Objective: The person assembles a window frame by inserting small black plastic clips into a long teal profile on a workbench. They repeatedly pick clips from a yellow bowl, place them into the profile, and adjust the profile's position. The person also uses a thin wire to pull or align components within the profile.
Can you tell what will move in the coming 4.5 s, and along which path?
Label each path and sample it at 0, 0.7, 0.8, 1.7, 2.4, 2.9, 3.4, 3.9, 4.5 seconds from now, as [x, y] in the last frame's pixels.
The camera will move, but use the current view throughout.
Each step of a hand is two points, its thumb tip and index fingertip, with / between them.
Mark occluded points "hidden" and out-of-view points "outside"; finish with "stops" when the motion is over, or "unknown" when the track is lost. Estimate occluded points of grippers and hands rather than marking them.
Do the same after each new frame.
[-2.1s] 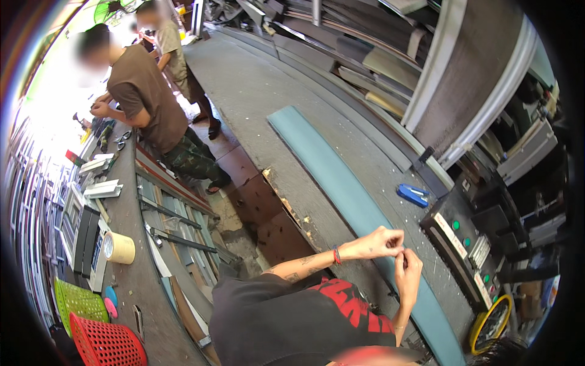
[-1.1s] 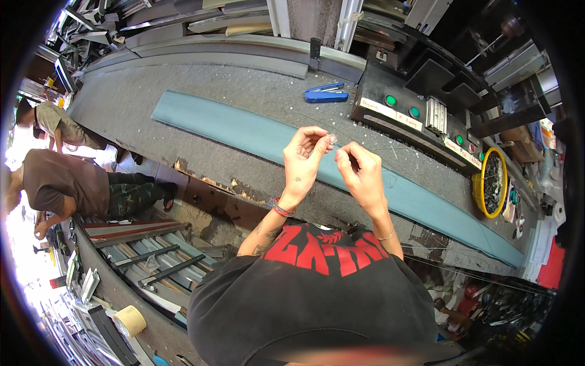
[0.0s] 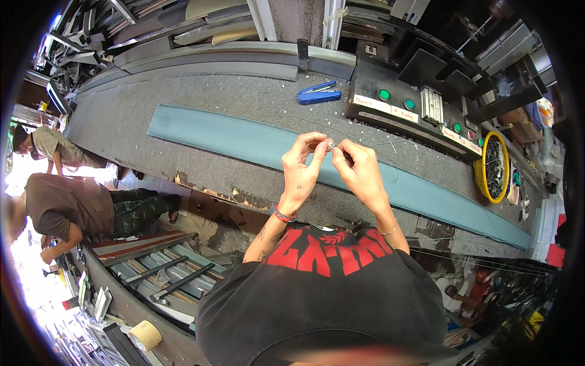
small clear plastic clip: [330, 145] [337, 153] [338, 153] [341, 155] [338, 159] [340, 154] [349, 153] [348, 152] [359, 152]
thin wire with cord: [334, 146] hidden hidden [344, 159] [343, 154] [342, 150] [350, 152] [348, 154] [361, 149]
left hand: [325, 143]/[323, 136] [333, 158]/[337, 148] [334, 159]/[338, 149] [339, 163]/[339, 145] [336, 163]/[337, 155] [339, 162]/[338, 158] [345, 160]/[347, 152] [351, 139]/[353, 140] [359, 152]/[362, 134]
right hand: [335, 151]/[340, 156] [341, 159]/[344, 159] [342, 160]/[346, 160] [347, 163]/[346, 161] [342, 164]/[342, 161] [349, 158]/[350, 152] [353, 156]/[354, 154] [348, 162]/[346, 162] [364, 153]/[360, 152]

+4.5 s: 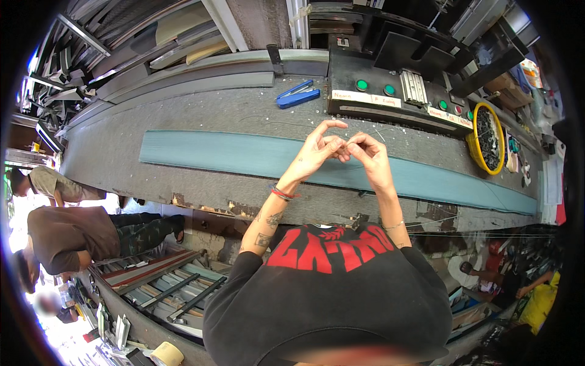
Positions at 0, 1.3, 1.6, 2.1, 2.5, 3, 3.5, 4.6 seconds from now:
thin wire with cord: [346, 144] [344, 141] [346, 138] [347, 139] [348, 137] [349, 139] [347, 140] [365, 149]
left hand: [344, 147]/[345, 128] [342, 141]/[344, 147] [342, 139]/[344, 145] [344, 144]/[340, 143] [347, 143]/[345, 137] [346, 140]/[346, 141] [344, 139]/[348, 140] [366, 158]/[374, 151]
right hand: [350, 147]/[346, 146] [345, 146]/[346, 142] [349, 145]/[349, 139] [349, 143]/[352, 139] [350, 143]/[351, 135] [352, 143]/[348, 138] [350, 144]/[351, 140] [366, 155]/[365, 147]

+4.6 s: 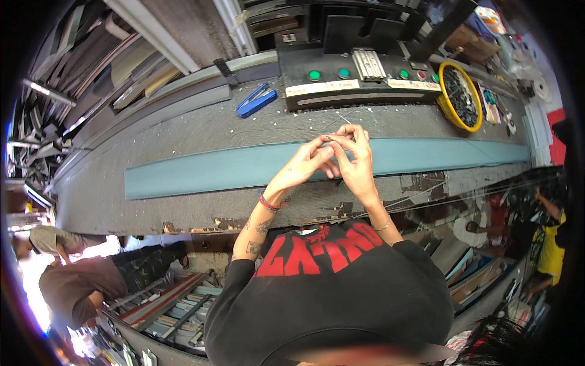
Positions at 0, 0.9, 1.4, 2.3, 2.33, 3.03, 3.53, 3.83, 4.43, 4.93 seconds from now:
long teal pleated profile: [333, 161] [333, 161] [333, 161] [333, 161] [333, 161] [333, 161] [333, 161] [333, 158] [337, 158] [350, 159]
thin wire with cord: [329, 138] [352, 180] [350, 174] [346, 201] [350, 205] [337, 211] [332, 181] [334, 180] [330, 179] [338, 183]
left hand: [331, 147]/[340, 138] [344, 178]/[345, 177] [300, 169]/[306, 167] [337, 203]/[342, 197] [337, 202]/[342, 197] [332, 234]/[341, 231] [312, 187]/[326, 177] [323, 181]/[325, 175] [329, 177]/[326, 174] [342, 180]/[330, 178]
right hand: [331, 144]/[329, 136] [358, 184]/[357, 178] [374, 176]/[373, 175] [351, 203]/[351, 204] [359, 212]/[359, 213] [330, 180]/[328, 183] [336, 187]/[334, 184] [334, 187]/[333, 184] [333, 182]/[327, 184] [332, 183]/[328, 190]

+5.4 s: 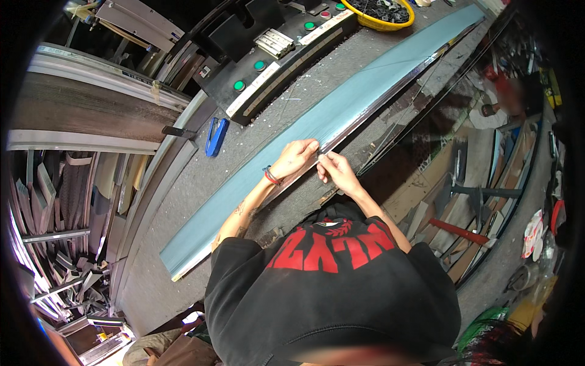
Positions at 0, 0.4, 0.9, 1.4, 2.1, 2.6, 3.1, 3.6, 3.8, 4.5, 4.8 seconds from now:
long teal pleated profile: [315, 128] [311, 137] [311, 137] [309, 145] [321, 134] [316, 136] [319, 133] [316, 135] [312, 139] [353, 106] [370, 106]
thin wire with cord: [321, 155] [329, 166] [295, 128] [287, 126] [295, 128] [296, 129] [298, 129] [292, 128] [302, 130] [356, 169] [370, 134]
left hand: [320, 145]/[317, 152] [293, 128]/[283, 129] [284, 131]/[282, 132] [283, 127]/[280, 125] [296, 124]/[287, 130] [297, 124]/[289, 132] [298, 125]/[293, 133] [291, 117]/[292, 129] [283, 121]/[285, 128] [286, 196]/[264, 158] [305, 188]/[285, 150]
right hand: [319, 156]/[320, 165] [336, 175]/[334, 181] [314, 151]/[308, 149] [295, 129]/[290, 132] [291, 131]/[293, 137] [295, 131]/[296, 142] [296, 128]/[295, 141] [299, 125]/[293, 135] [318, 133]/[313, 138] [355, 176]/[362, 177] [374, 129]/[369, 134]

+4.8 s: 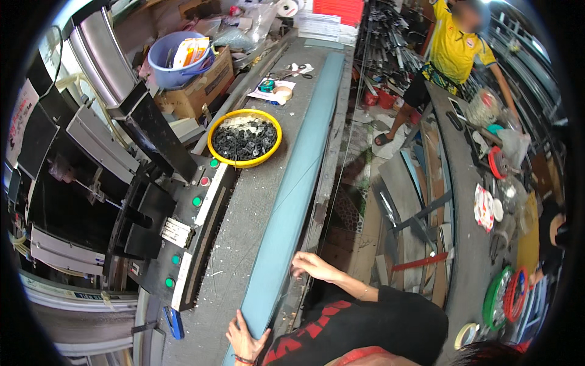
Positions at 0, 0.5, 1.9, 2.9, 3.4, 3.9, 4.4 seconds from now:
long teal pleated profile: [282, 229] [275, 258] [267, 263] [267, 263] [267, 263] [239, 274] [240, 268]
thin wire with cord: [292, 265] hidden hidden [240, 150] [219, 311] outside outside
left hand: [268, 331]/[234, 311] [276, 293]/[244, 277] outside outside outside outside outside
right hand: [294, 260]/[292, 265] [301, 226]/[306, 228] [198, 327]/[192, 323] [239, 157]/[240, 169] [244, 329]/[249, 335] outside outside

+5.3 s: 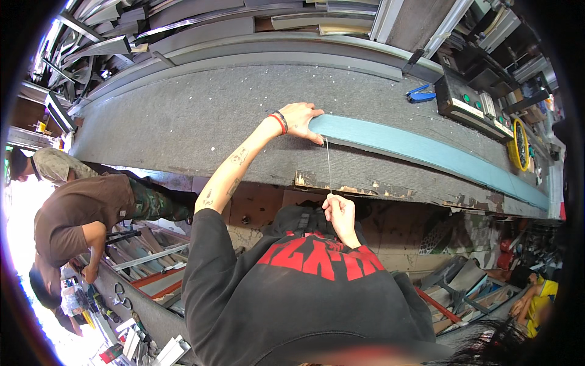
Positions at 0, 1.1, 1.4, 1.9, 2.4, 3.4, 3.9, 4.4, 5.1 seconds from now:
long teal pleated profile: [425, 152] [523, 176] stops
thin wire with cord: [329, 167] hidden hidden hidden hidden [525, 177] [529, 179] [525, 189] [523, 178]
left hand: [320, 144]/[318, 112] [462, 206]/[480, 207] [547, 286]/[549, 281] unknown
right hand: [330, 194]/[324, 207] [373, 200]/[364, 210] [438, 228]/[431, 229] [496, 222]/[493, 220] [507, 202]/[510, 199] [544, 211]/[542, 213] [530, 185]/[528, 182] [528, 187]/[525, 189] [523, 183]/[520, 178]

